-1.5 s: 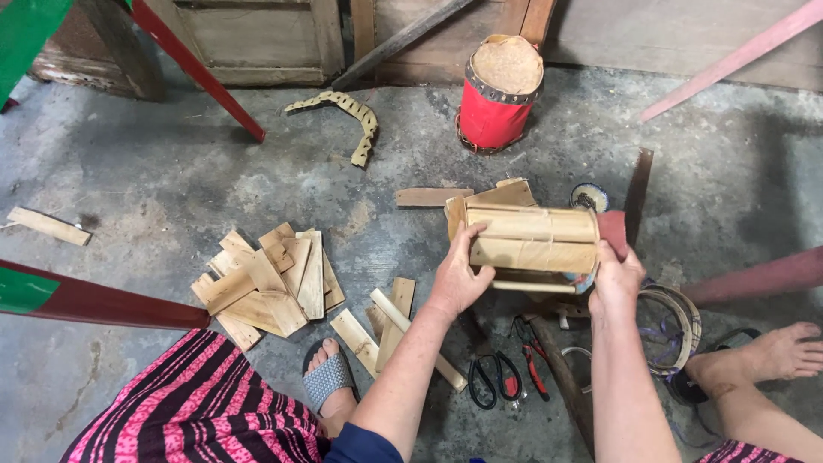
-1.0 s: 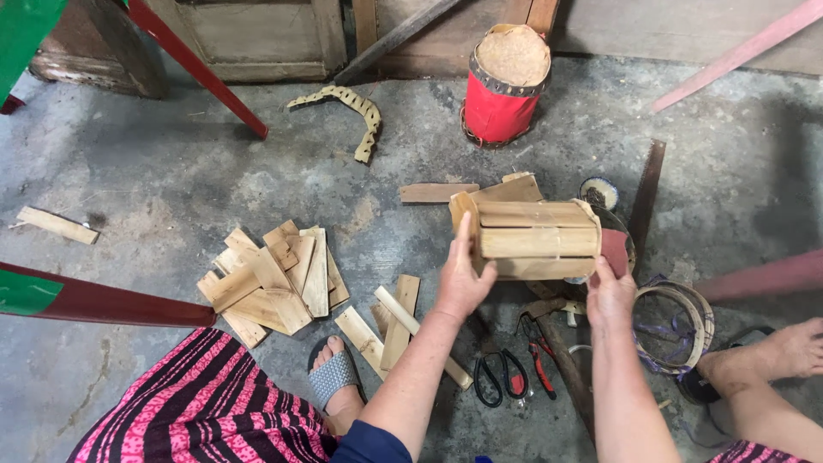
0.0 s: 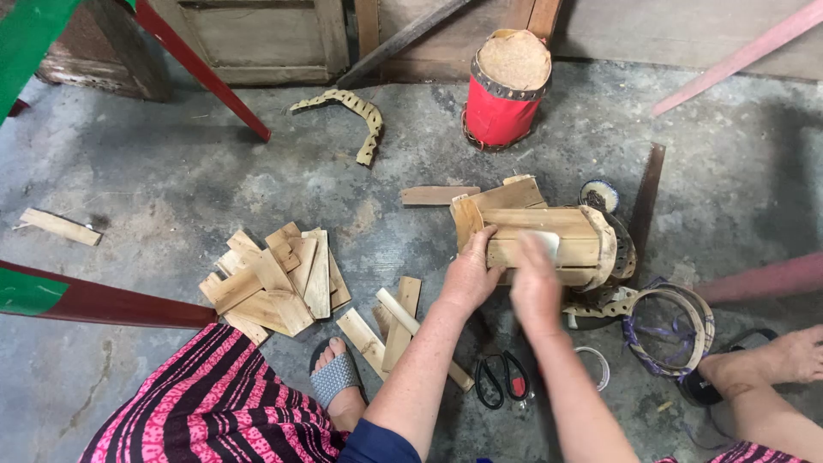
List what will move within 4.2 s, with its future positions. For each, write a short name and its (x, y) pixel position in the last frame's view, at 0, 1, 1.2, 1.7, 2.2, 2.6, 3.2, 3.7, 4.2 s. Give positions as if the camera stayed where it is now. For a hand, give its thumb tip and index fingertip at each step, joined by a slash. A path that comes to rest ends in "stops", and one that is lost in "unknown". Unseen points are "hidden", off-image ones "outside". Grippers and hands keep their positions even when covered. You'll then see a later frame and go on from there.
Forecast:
red sandpaper with white backing: (541, 244) (544, 235) (600, 241) (581, 245) (515, 240) (511, 239) (528, 239) (564, 242) (602, 246)
right hand: (523, 257)/(525, 240) (541, 259)/(529, 245) (588, 251)/(582, 238) (567, 264)/(560, 249) (512, 264)/(500, 249) (510, 265)/(495, 249) (520, 264)/(512, 247) (593, 253)/(583, 240) (597, 256)/(593, 248)

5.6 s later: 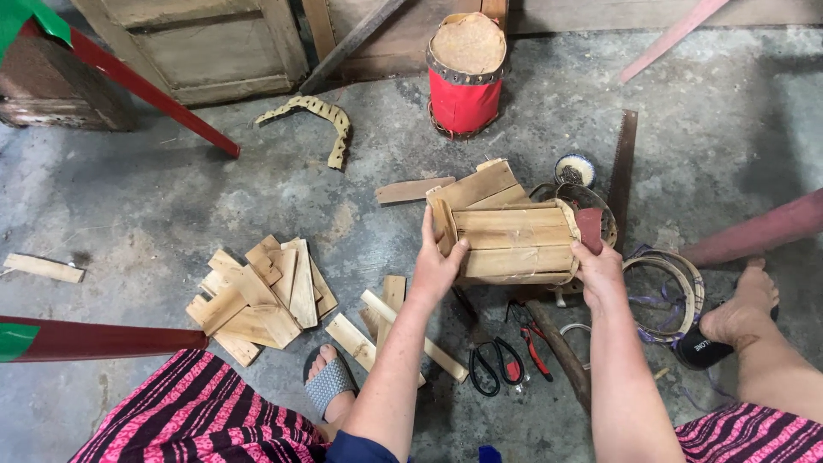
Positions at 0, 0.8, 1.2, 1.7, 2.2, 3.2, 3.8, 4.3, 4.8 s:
wooden slatted drum frame: (512, 242) (507, 220) (508, 229) (515, 234) stops
red sandpaper with white backing: (589, 228) (592, 224) (587, 236) (592, 242) (517, 220) (515, 227) (525, 226) (491, 230) (518, 228)
left hand: (467, 242)/(430, 206) (466, 248)/(442, 204) (470, 258)/(446, 204) (479, 268)/(458, 212) (478, 272)/(459, 218) (479, 274)/(461, 220) (478, 274)/(461, 222) (478, 277)/(462, 225) (484, 270)/(457, 219)
right hand: (568, 241)/(575, 233) (563, 237)/(579, 221) (560, 245)/(574, 231) (587, 251)/(589, 241) (514, 244)/(504, 231) (518, 249)/(505, 233) (527, 251)/(513, 232) (497, 253)/(477, 234) (524, 253)/(516, 228)

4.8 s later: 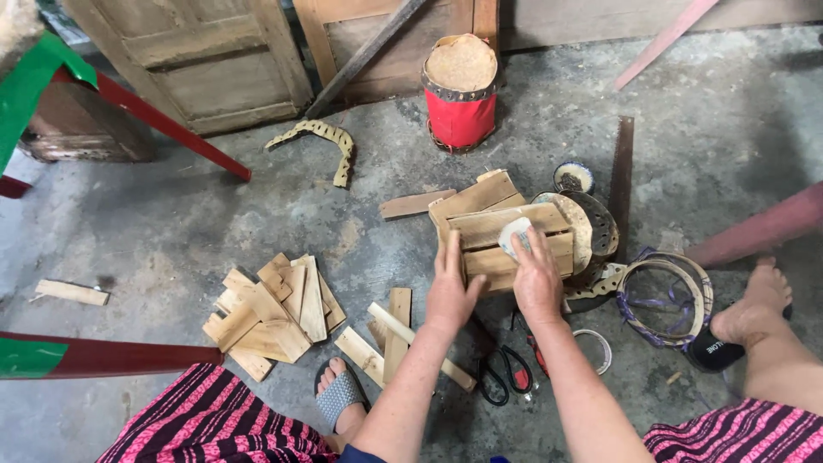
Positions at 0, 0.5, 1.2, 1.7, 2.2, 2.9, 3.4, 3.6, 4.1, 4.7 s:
red sandpaper with white backing: (516, 235) (536, 231) (491, 244) (508, 241) (515, 237) (611, 235) (582, 242) (588, 231) (579, 241) (494, 239)
left hand: (483, 278)/(454, 229) (472, 267)/(460, 223) (471, 269)/(463, 228) (473, 274)/(464, 232) (470, 275)/(463, 234) (471, 276)/(448, 230) (480, 270)/(446, 226) (476, 255)/(441, 211) (467, 273)/(457, 227) (474, 275)/(454, 229)
right hand: (523, 260)/(513, 236) (533, 251)/(529, 236) (498, 268)/(488, 252) (510, 264)/(499, 252) (518, 261)/(508, 246) (615, 240)/(618, 226) (586, 241)/(588, 233) (594, 229)/(599, 220) (586, 243)/(588, 233) (501, 258)/(484, 240)

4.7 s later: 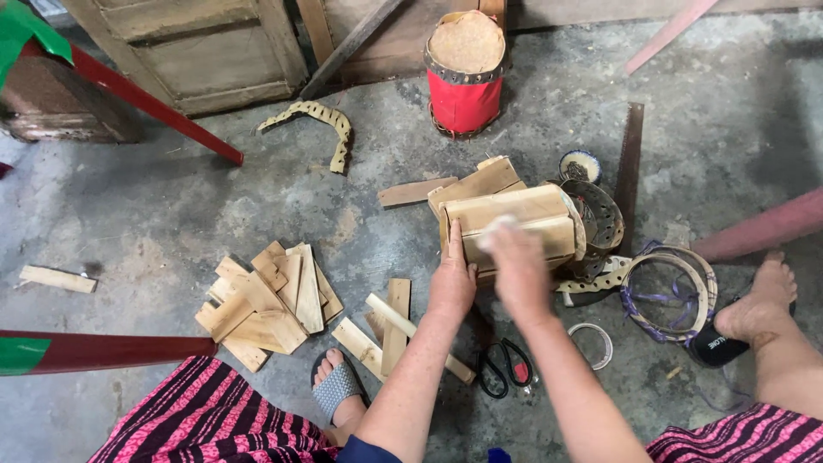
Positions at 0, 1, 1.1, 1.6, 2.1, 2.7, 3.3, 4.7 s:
red sandpaper with white backing: (496, 231) (540, 224) (541, 224) (528, 227) (526, 230) (492, 226) (544, 190) (583, 216)
left hand: (474, 268)/(456, 220) (476, 270)/(458, 221) (476, 271)/(459, 222) (478, 271)/(460, 221) (477, 273)/(461, 224) (478, 280)/(466, 235) (480, 280)/(470, 233) (485, 260)/(473, 219)
right hand: (503, 251)/(486, 232) (532, 248)/(524, 224) (532, 251)/(522, 231) (528, 255)/(509, 238) (524, 254)/(512, 237) (498, 246)/(480, 235) (534, 205)/(531, 201) (583, 212)/(586, 205)

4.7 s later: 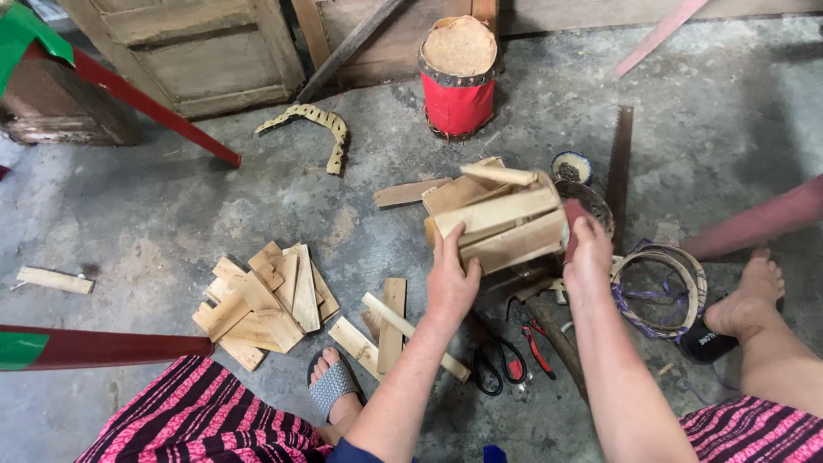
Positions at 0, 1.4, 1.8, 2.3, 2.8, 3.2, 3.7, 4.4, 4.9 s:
wooden slatted drum frame: (499, 229) (513, 238) stops
right hand: (575, 214)/(577, 207) (511, 242)/(502, 224) (518, 252)/(504, 231) (511, 259)/(497, 237) (499, 262)/(484, 239) (500, 264)/(484, 242) (502, 261)/(490, 242) (531, 257)/(519, 238) (506, 251)/(498, 234)

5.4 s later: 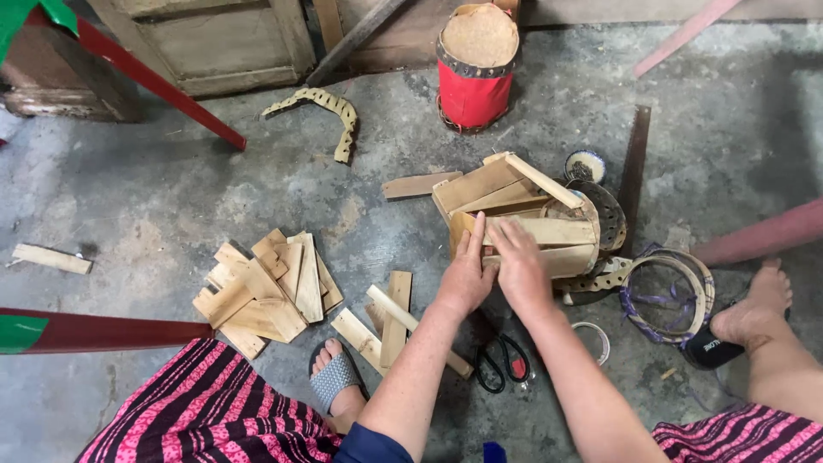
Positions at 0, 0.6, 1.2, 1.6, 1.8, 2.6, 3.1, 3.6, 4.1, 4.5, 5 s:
wooden slatted drum frame: (530, 238) (530, 240) (530, 240) (527, 240) (526, 240) (522, 230) (519, 234) (513, 236) (515, 236) (521, 243) (522, 238)
left hand: (497, 267)/(482, 216) (498, 268)/(485, 215) (496, 266)/(482, 215) (495, 267)/(481, 216) (495, 268)/(481, 217) (492, 275)/(467, 213) (491, 279)/(475, 225) (492, 282)/(480, 231) (496, 282)/(463, 227) (494, 290)/(484, 227) (503, 282)/(491, 219)
right hand: (513, 250)/(494, 230) (554, 253)/(542, 230) (549, 257)/(537, 238) (546, 250)/(537, 235) (588, 235)/(578, 220) (608, 221)/(610, 214) (608, 223)/(610, 218) (546, 185)/(556, 165) (538, 243)/(527, 214) (543, 246)/(526, 223) (542, 243)/(526, 221)

